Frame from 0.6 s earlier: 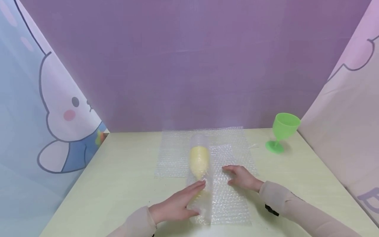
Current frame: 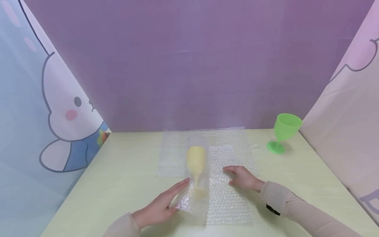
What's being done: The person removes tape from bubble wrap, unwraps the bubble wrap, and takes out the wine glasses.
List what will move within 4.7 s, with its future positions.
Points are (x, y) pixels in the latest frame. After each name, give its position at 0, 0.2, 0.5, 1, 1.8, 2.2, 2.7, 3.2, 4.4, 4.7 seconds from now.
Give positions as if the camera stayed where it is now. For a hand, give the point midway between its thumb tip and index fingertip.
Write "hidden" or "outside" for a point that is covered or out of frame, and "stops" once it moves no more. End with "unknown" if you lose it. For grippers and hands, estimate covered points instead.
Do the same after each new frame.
clear bubble wrap sheet: (211, 184) (210, 185) (207, 184) (204, 184) (197, 184) (194, 182) stops
left hand: (183, 194) (178, 192) (171, 191) (162, 190) (149, 190) (144, 191) (138, 191) (134, 192) (160, 180) (160, 181)

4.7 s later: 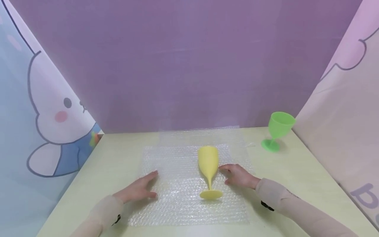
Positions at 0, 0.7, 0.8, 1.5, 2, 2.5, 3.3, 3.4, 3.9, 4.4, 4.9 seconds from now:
yellow plastic wine glass: (208, 167) (208, 167) (208, 167) (208, 167) (209, 167) (208, 168) (218, 162) (221, 160) (252, 147) (279, 142) hidden
right hand: (221, 176) (220, 171) (220, 170) (212, 154) (205, 155) (202, 156) (212, 149) (215, 146) (246, 137) (278, 128) unknown

